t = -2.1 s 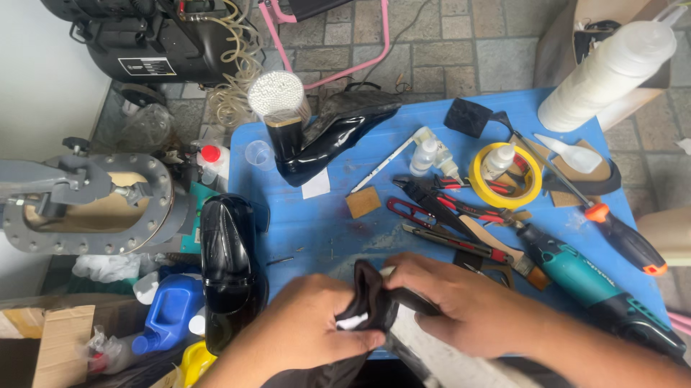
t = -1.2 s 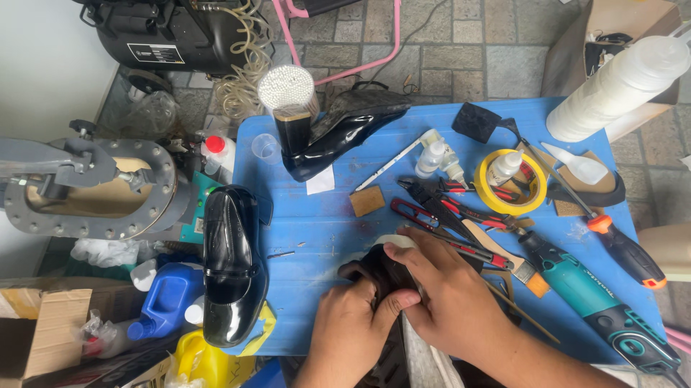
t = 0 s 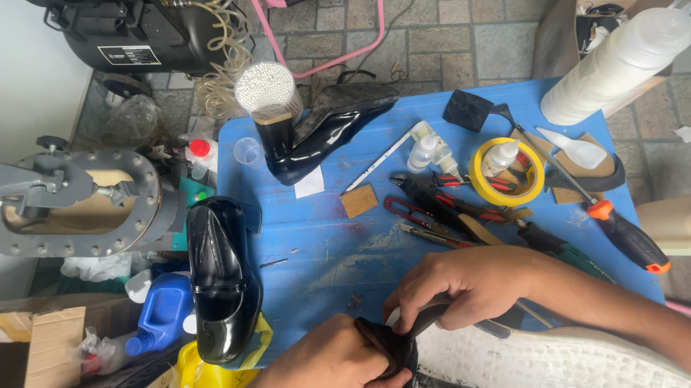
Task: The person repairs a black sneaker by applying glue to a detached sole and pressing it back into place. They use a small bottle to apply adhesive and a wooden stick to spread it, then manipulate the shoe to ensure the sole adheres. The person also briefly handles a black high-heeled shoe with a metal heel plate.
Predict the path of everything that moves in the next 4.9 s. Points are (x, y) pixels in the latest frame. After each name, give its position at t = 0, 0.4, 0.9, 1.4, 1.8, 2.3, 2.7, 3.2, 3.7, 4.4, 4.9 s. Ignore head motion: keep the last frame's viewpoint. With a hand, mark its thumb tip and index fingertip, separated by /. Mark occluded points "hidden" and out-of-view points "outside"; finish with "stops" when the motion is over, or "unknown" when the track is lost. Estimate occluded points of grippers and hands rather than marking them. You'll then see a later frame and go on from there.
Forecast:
black sneaker upper: (397, 358) (400, 375) (373, 329) (382, 343) (391, 342) (376, 336) (373, 343) (372, 359) (379, 362) (371, 353) (363, 354)
white sneaker sole: (518, 358) (555, 369) (418, 340) (440, 361) (471, 357) (459, 354) (414, 355) (434, 371) (443, 362) (446, 356) (444, 352)
left hand: (401, 383)/(374, 371) outside/(378, 385) (401, 324)/(378, 311) (391, 342)/(372, 341) (396, 352)/(371, 352) (379, 321)/(358, 322) (391, 330)/(379, 320) (359, 288)/(342, 305) (368, 290)/(354, 314) (368, 290)/(352, 315) (367, 300)/(340, 325)
right hand: (446, 329)/(408, 335) (448, 360)/(415, 362) (401, 333)/(391, 290) (423, 320)/(398, 312) (422, 319)/(410, 315) (403, 303)/(398, 295) (391, 329)/(377, 286) (360, 284)/(344, 269) (359, 263)/(355, 252) (360, 260)/(354, 247) (362, 257)/(356, 248)

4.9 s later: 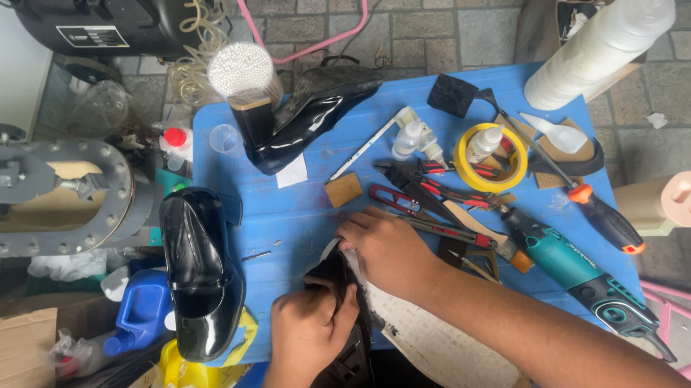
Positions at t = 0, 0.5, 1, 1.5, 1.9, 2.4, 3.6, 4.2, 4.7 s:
black sneaker upper: (351, 345) (340, 339) (342, 337) (362, 372) outside outside (385, 385) (386, 380) (376, 349)
white sneaker sole: (432, 339) (431, 341) (367, 294) (438, 381) (488, 378) (499, 379) (407, 342) outside (346, 302)
left hand: (355, 290)/(328, 317) (345, 294)/(324, 311) (381, 359)/(338, 305) (398, 380)/(383, 341) outside/(382, 375) outside/(379, 368) outside/(387, 358) outside (355, 341)/(333, 249)
right hand: (349, 247)/(342, 238) (345, 255)/(339, 236) (376, 329)/(360, 261) (416, 329)/(355, 304) (425, 332)/(360, 331) (417, 343)/(355, 329) (421, 375)/(372, 301) (413, 351)/(358, 304) (380, 292)/(366, 230)

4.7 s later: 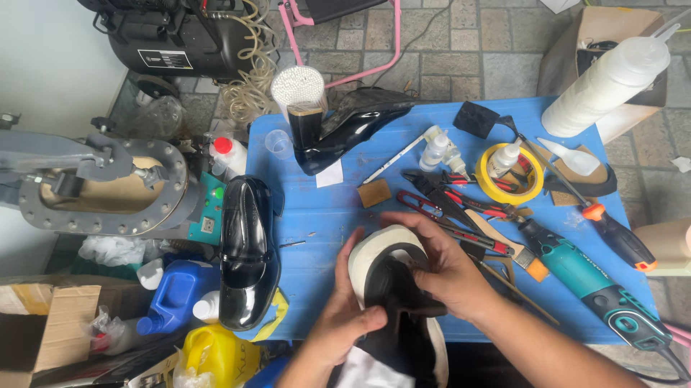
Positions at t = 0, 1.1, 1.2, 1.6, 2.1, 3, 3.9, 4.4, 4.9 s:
black sneaker upper: (397, 323) (422, 309) (421, 309) (472, 309) (481, 300) (497, 289) (497, 259) (445, 298) (432, 279)
white sneaker sole: (373, 280) (365, 275) (365, 274) (394, 288) (395, 256) (338, 266) (418, 282) stops
left hand: (381, 309)/(363, 235) (363, 278)/(362, 237) (364, 274)/(364, 235) (393, 266)/(378, 222) (417, 296)/(391, 216) (340, 242)/(355, 211) (362, 303)/(359, 283) (438, 364)/(409, 286) (432, 338)/(390, 261)
right hand: (404, 275)/(395, 219) (409, 325)/(432, 277) (411, 319)/(425, 274) (448, 285)/(433, 234) (434, 256)/(434, 232) (467, 296)/(445, 261) (501, 206)/(478, 167) (482, 240)/(430, 228) (466, 265)/(460, 210)

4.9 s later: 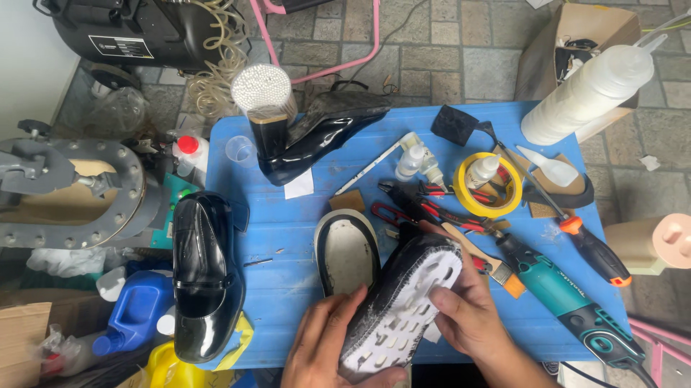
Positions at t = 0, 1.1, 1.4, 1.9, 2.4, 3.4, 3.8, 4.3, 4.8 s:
black sneaker upper: (402, 307) (391, 306) (378, 308) (444, 350) (503, 346) (454, 295) (438, 285) (399, 289) (372, 268)
left hand: (401, 373)/(358, 290) (408, 373)/(346, 258) (407, 322)/(398, 242) (439, 324)/(425, 256) outside/(458, 326) (414, 291)/(419, 277) (344, 262)/(360, 238) (276, 241)/(341, 236) (287, 227)/(317, 212)
right hand: (437, 293)/(431, 229) (430, 298)/(438, 240) (416, 305)/(414, 252) (463, 306)/(476, 276) (580, 333)/(605, 330) unknown

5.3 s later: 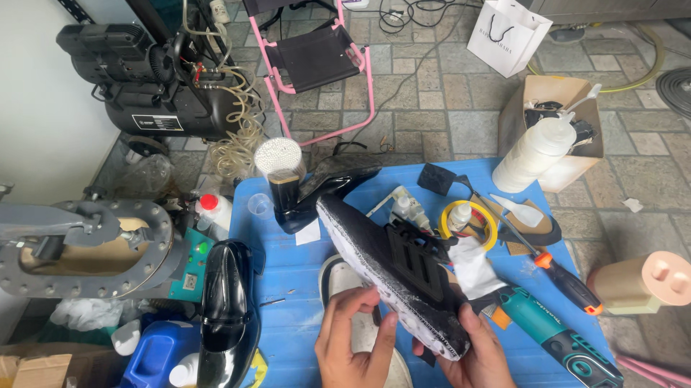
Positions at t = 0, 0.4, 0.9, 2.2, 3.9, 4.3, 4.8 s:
black sneaker upper: (397, 275) (403, 287) (410, 293) outside hidden hidden hidden
white sneaker sole: (362, 323) (362, 323) (362, 323) (347, 313) hidden hidden hidden
black rubber square: (436, 179) (436, 179) (436, 179) (436, 179) (435, 174) (478, 165) (461, 302)
left hand: (391, 316)/(369, 293) (377, 301)/(371, 288) (372, 304)/(366, 298) (347, 322)/(316, 276) (424, 172)/(434, 155) (462, 172)/(453, 155) (454, 317)/(452, 277)
right hand: (470, 310)/(435, 288) (474, 325)/(442, 291) (481, 338)/(460, 301) outside unknown

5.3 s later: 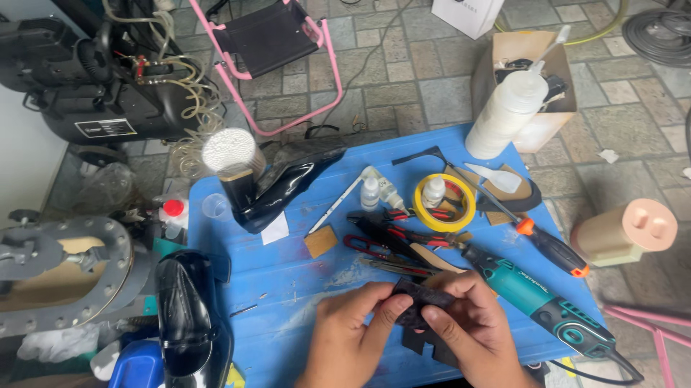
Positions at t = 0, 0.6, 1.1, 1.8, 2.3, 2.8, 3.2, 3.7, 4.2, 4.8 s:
black rubber square: (421, 305) (418, 287) (348, 294) (343, 305) (359, 286) (352, 319) (371, 307) (395, 311) (373, 328) (358, 329)
black high-heeled shoe with metal heel plate: (275, 192) (282, 192) (299, 223) (315, 241) (311, 248) (310, 249) (301, 249) (284, 221) (282, 202) (281, 208)
left hand: (394, 289)/(390, 284) (263, 193)/(219, 182) (296, 264)/(254, 251) (317, 293)/(270, 278) (312, 297)/(267, 283) (313, 301)/(264, 291) (308, 297)/(254, 291) (280, 250)/(230, 244) (278, 216)/(232, 206) (269, 223)/(238, 209)
right hand: (434, 311)/(442, 299) (418, 295)/(408, 271) (348, 304)/(330, 276) (337, 315)/(318, 287) (355, 295)/(341, 267) (339, 324)/(321, 300) (364, 313)/(351, 297) (382, 318)/(375, 307) (368, 333)/(368, 300) (357, 361)/(347, 315)

